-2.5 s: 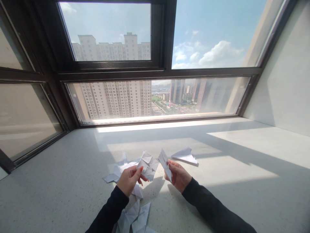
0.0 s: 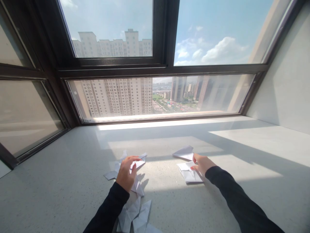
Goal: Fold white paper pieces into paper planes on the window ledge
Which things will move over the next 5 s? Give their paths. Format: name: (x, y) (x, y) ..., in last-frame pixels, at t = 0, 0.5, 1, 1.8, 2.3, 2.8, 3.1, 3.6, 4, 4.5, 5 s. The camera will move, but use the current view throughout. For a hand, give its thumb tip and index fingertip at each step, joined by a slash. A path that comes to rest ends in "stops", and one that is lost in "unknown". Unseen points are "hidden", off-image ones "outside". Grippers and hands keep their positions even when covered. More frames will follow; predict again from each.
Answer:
square folded white paper stack: (189, 172) (196, 173) stops
long folded white paper piece: (139, 163) (139, 164) (144, 171) (158, 176) (158, 176) (159, 171) (164, 169) (163, 176) (163, 175) (163, 174) (168, 178)
long folded white paper piece: hidden hidden hidden (132, 174) (138, 168) (139, 160) (137, 159) (147, 168) (147, 170) (147, 171) (150, 171)
left hand: (134, 166)/(141, 163) (133, 171)/(135, 161) (132, 169)/(140, 164) (132, 171)/(131, 160) (133, 163)/(134, 159) (133, 162)/(127, 151) (133, 163)/(127, 152) (143, 169)/(140, 158) (145, 173)/(143, 161) (148, 175)/(145, 163) (145, 173)/(141, 160)
right hand: (194, 167)/(195, 164) (158, 180)/(163, 181) (156, 174)/(156, 177) (162, 165)/(165, 172) (162, 166)/(163, 173) (164, 164)/(163, 167) (169, 160)/(168, 163) (166, 163)/(164, 167) (166, 163)/(164, 166) (167, 162)/(166, 160) (170, 159)/(166, 166)

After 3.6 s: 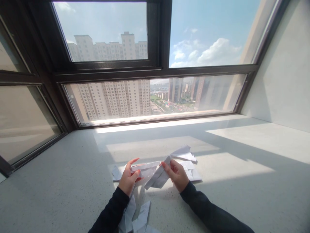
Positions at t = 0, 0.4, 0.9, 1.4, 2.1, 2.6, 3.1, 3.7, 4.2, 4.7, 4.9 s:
long folded white paper piece: (158, 176) (159, 176) (158, 174) (163, 178) (164, 181) (156, 175) (156, 168) (156, 172) (154, 173) (153, 171) (155, 168)
long folded white paper piece: (145, 169) (145, 172) (145, 172) (148, 172) (150, 173) (148, 170) (157, 175) hidden hidden hidden hidden
left hand: (141, 171)/(138, 160) (143, 174)/(141, 162) (146, 176)/(143, 164) (144, 174)/(140, 162) (146, 174)/(144, 169) (144, 174)/(145, 170) (149, 179)/(148, 163) (150, 178)/(149, 163) (149, 175)/(147, 165) (147, 174)/(146, 164) (140, 171)/(138, 159)
right hand: (163, 164)/(162, 168) (163, 163)/(162, 167) (164, 162)/(163, 160) (167, 160)/(164, 166) (168, 159)/(163, 166) (166, 159)/(163, 160) (167, 158)/(166, 160) (166, 160)/(164, 161) (164, 161)/(163, 163) (159, 166)/(160, 164) (162, 163)/(166, 169)

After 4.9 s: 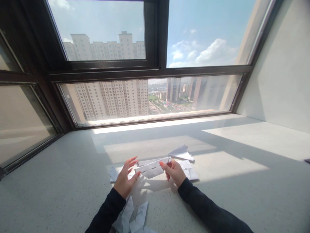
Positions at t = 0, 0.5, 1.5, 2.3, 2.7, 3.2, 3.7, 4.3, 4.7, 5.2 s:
long folded white paper piece: (153, 168) (154, 166) (154, 165) (152, 160) (148, 166) (147, 167) (147, 167) (145, 177) (144, 177) (148, 178)
long folded white paper piece: (131, 177) (133, 177) (131, 171) (138, 163) (142, 169) hidden hidden hidden hidden hidden
left hand: (138, 172)/(136, 159) (133, 179)/(129, 166) (131, 173)/(129, 169) (139, 165)/(138, 167) (147, 174)/(143, 166) (144, 170)/(145, 169) (141, 169)/(139, 166) (133, 171)/(130, 166) (135, 173)/(135, 169) (142, 173)/(143, 171)
right hand: (160, 162)/(165, 168) (161, 161)/(165, 167) (161, 160)/(165, 166) (161, 163)/(162, 166) (158, 167)/(159, 169) (157, 167)/(157, 166) (158, 167)/(160, 167) (157, 176)/(154, 177) (157, 175)/(154, 177) (159, 177)/(156, 181)

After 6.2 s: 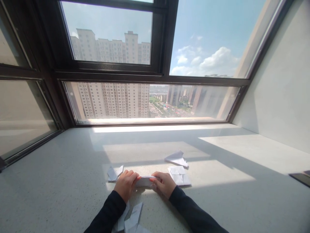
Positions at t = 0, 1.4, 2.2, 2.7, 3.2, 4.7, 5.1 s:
long folded white paper piece: (144, 181) (188, 208) (196, 202) stops
winged folded white paper piece: (114, 173) (114, 173) (120, 170) (125, 168) (135, 174) (138, 169) (133, 165)
winged folded white paper piece: (134, 219) (134, 219) (134, 219) (133, 214) hidden (146, 177) (150, 174)
left hand: (138, 178)/(139, 183) (137, 174)/(139, 180) (123, 171)/(122, 164) (125, 171)/(128, 167) (132, 175)/(137, 169) (138, 175)/(136, 161) (134, 170)/(129, 157)
right hand: (151, 178)/(151, 181) (196, 199)/(195, 202) (157, 207)/(152, 187) (127, 227)/(124, 208) unknown

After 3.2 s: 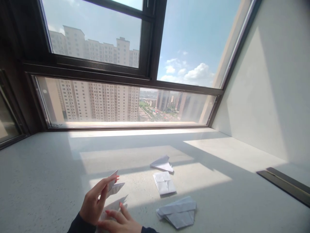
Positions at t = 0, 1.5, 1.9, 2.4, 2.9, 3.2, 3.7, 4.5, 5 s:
winged folded white paper piece: (114, 185) (117, 179) (112, 174) (121, 178) (95, 176) (96, 175) (99, 175) (110, 182) (117, 191)
winged folded white paper piece: hidden (124, 189) (128, 185) (126, 185) (106, 172) (108, 173) (111, 174) hidden hidden
winged folded white paper piece: outside outside outside outside outside outside outside (120, 187) (129, 181)
left hand: (110, 187)/(118, 179) (118, 186)/(118, 169) (114, 181)/(109, 165) (118, 183)/(118, 170) (100, 175)/(102, 171) (98, 175)/(102, 174) (98, 176)/(101, 178) (115, 182)/(116, 183) (122, 188)/(126, 192)

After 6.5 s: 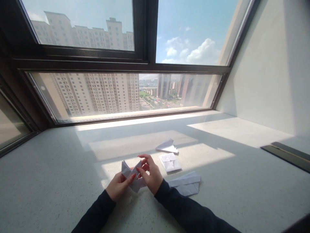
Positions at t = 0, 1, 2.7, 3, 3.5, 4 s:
winged folded white paper piece: (131, 171) (134, 167) (135, 164) stops
left hand: (137, 176)/(141, 171) (126, 165)/(140, 173) (135, 173)/(136, 176) (133, 172)/(137, 172) (130, 173)/(128, 158) (132, 172)/(128, 158)
right hand: (139, 170)/(138, 158) (140, 162)/(140, 164) stops

